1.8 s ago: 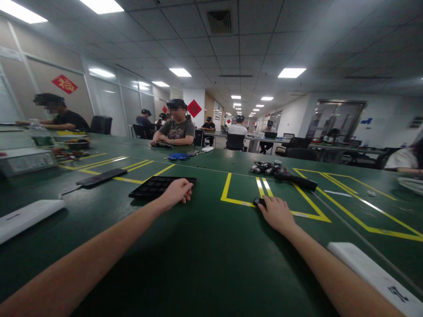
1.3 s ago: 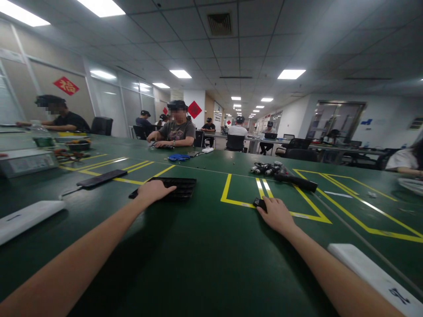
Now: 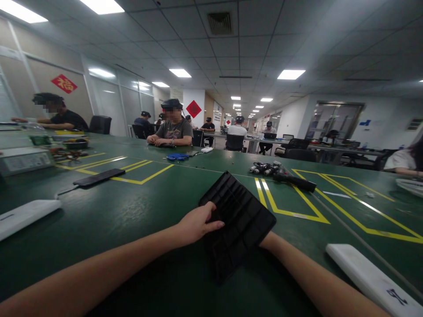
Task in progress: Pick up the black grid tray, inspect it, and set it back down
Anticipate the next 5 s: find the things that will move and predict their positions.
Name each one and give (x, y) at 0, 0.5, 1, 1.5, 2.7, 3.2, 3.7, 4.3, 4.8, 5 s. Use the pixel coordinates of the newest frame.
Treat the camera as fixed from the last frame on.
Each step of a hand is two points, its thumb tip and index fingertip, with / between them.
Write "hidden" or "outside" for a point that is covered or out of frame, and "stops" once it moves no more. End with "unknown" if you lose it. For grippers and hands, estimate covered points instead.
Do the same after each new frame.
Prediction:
black grid tray: (235, 224) (235, 223) (236, 224) (236, 224) (235, 222) (208, 186) (168, 189) stops
black handheld scanner: hidden hidden hidden hidden hidden (244, 206) (265, 204) stops
left hand: (222, 224)/(216, 215) (209, 207)/(208, 206) (211, 211)/(213, 209) (216, 219)/(215, 217) (221, 219)/(215, 210) (200, 192)/(192, 193) (174, 183)/(171, 185) (213, 219)/(214, 213) (208, 213)/(204, 215) (188, 184)/(188, 189)
right hand: (229, 227)/(218, 209) (230, 228)/(219, 210) (230, 228)/(221, 209) (231, 228)/(220, 212) (232, 227)/(222, 209) (245, 213)/(239, 192) (258, 205)/(261, 191) (228, 219)/(227, 208) (262, 206)/(264, 201) (262, 206)/(264, 201)

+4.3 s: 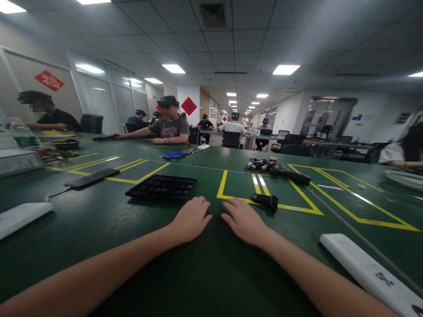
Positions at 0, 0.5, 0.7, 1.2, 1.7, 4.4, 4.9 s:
black grid tray: (163, 188) (163, 188) (163, 188) (163, 187) (225, 204) hidden (232, 216)
left hand: (210, 215)/(211, 209) (205, 209)/(201, 212) (184, 182)/(184, 187) (172, 189)/(160, 192) (215, 206)/(209, 204) (207, 204)/(207, 203) (220, 224)/(215, 207)
right hand: (225, 214)/(224, 203) (259, 201)/(260, 195) (259, 200)/(260, 196) (259, 200)/(260, 195) (229, 212)/(222, 201) unknown

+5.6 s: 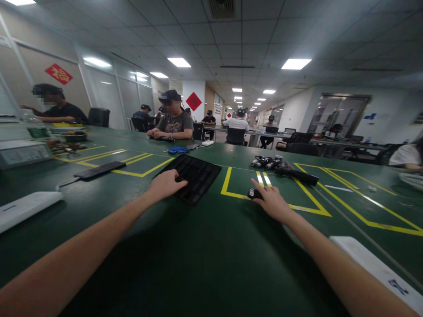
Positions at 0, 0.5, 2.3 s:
black grid tray: (189, 177) (161, 181) hidden
black handheld scanner: (258, 195) (274, 196) (274, 196)
left hand: (187, 182)/(179, 180) (165, 175)/(167, 173) unknown
right hand: (256, 199)/(253, 181) (265, 193)/(269, 181) (272, 198)/(273, 192)

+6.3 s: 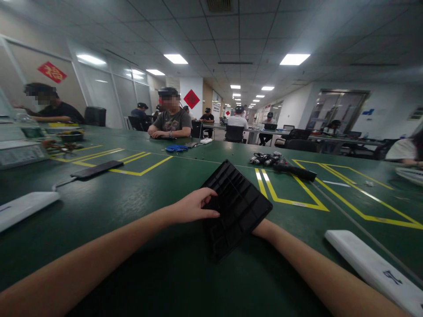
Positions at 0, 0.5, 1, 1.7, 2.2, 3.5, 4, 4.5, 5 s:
black grid tray: (233, 207) (232, 207) (194, 193) (156, 179) (156, 179) (156, 179) (163, 177) (231, 207) (230, 211)
left hand: (218, 215)/(217, 199) (220, 207)/(212, 203) unknown

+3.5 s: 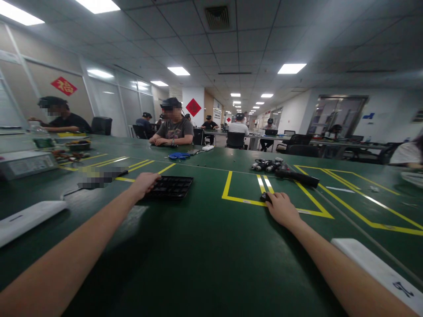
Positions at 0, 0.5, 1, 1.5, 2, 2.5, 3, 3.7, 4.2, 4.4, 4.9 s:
black grid tray: (163, 187) (168, 185) (234, 214) (233, 218) (234, 218) (234, 219) (235, 219) (235, 218) (232, 214) (205, 183) (165, 188)
black handheld scanner: (270, 198) (268, 196) hidden hidden hidden hidden hidden hidden hidden (250, 196) (272, 199)
right hand: (267, 200)/(267, 194) (266, 198)/(266, 190) (230, 213)/(222, 199) (230, 226)/(221, 206) (229, 227)/(220, 207) (230, 225)/(218, 208) (231, 225)/(222, 207) (230, 226)/(220, 208) (230, 222)/(220, 205) (251, 202)/(248, 189) (270, 200)/(272, 190)

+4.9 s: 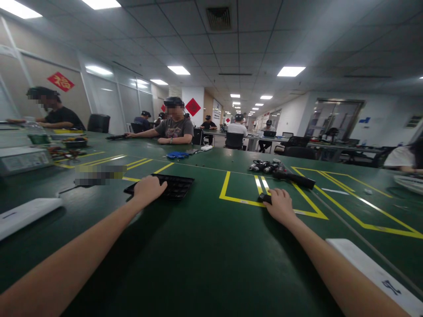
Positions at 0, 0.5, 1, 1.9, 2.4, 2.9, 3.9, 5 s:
black grid tray: (163, 187) (164, 187) (164, 187) (164, 187) (186, 185) (233, 215) stops
black handheld scanner: (268, 199) (272, 202) (268, 199) (269, 199) (258, 198) hidden hidden hidden
left hand: (167, 181)/(160, 186) (206, 205)/(210, 198) (227, 251)/(237, 233) (163, 174)/(161, 178) (184, 188)/(175, 190) (221, 216)/(216, 206) (212, 209)/(209, 206) (210, 215)/(216, 215)
right hand: (266, 200)/(268, 190) (222, 222)/(221, 208) (265, 200)/(269, 195) (266, 201)/(269, 196) (255, 202)/(256, 196) (232, 221)/(225, 202) (227, 225)/(218, 207) (230, 225)/(221, 208)

